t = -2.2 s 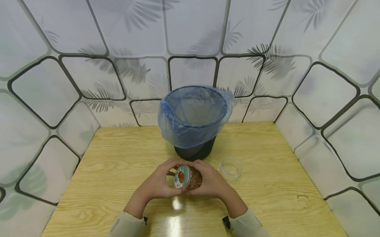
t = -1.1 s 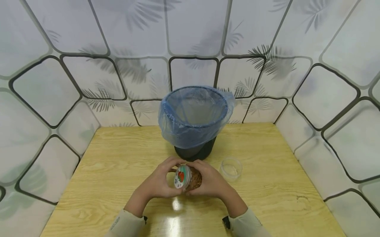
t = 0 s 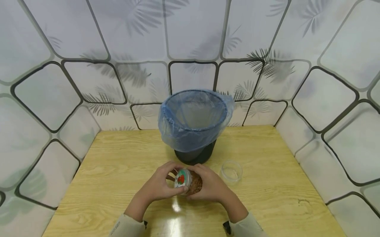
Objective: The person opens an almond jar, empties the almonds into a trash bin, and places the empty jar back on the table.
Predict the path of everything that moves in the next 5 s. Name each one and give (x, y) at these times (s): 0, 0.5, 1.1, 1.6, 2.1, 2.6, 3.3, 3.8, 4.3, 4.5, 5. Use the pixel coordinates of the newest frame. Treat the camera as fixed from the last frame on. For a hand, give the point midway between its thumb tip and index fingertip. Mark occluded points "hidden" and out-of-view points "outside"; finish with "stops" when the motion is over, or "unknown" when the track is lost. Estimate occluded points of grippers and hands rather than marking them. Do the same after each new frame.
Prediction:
round lid with red and green label: (182, 180) (182, 182) (182, 183) (182, 183) (181, 182) (181, 184) (181, 182) (179, 180) (176, 179) (175, 178) (172, 179)
left hand: (187, 178) (187, 179) (186, 181) (186, 180) (185, 179) (186, 181) (186, 181) (184, 178) (182, 177) (181, 176) (176, 177)

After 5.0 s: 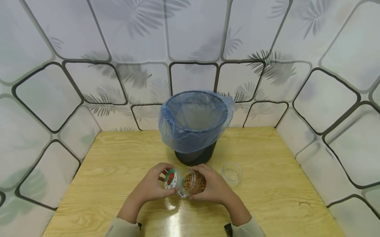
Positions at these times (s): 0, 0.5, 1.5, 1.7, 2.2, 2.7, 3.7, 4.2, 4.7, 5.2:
round lid with red and green label: (172, 180) (166, 179) (164, 184) (164, 184) (164, 185) stops
left hand: (177, 178) (172, 178) (167, 184) (167, 185) (168, 186) (168, 186) (170, 168) (171, 164) (172, 161) (171, 158)

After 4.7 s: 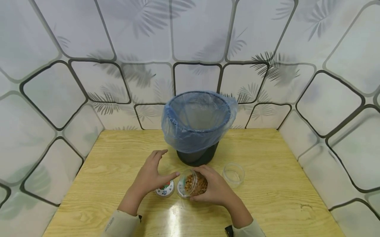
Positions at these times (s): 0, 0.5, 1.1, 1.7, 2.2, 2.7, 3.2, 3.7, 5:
left hand: (174, 161) (174, 157) (173, 155) (175, 151) (176, 146) (178, 140) (180, 137) (182, 132) (188, 121)

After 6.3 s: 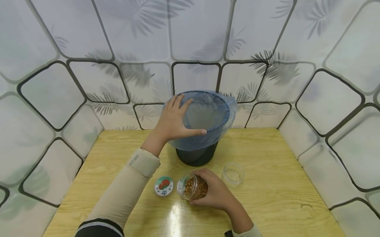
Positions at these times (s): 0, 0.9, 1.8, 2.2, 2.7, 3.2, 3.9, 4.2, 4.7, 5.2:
clear plastic almond jar: (195, 187) (197, 186) (205, 178) (211, 172) (216, 169) (225, 163) (232, 155) (235, 151) (240, 142) (240, 131)
right hand: (190, 188) (193, 187) (201, 178) (207, 174) (212, 169) (222, 164) (229, 155) (231, 150) (237, 141) (238, 129)

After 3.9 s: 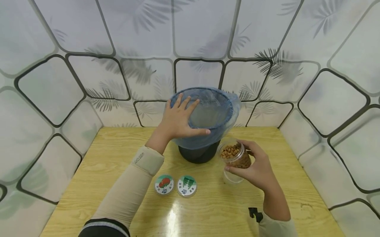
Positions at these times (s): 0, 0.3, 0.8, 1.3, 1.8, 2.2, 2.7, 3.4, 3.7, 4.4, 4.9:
clear plastic almond jar: (235, 155) (238, 150) (243, 141) (243, 130) (244, 120) (243, 113) (244, 106) (241, 101) (240, 99) stops
right hand: (231, 154) (234, 150) (240, 141) (241, 129) (241, 119) (240, 113) (242, 106) (239, 101) (239, 100) stops

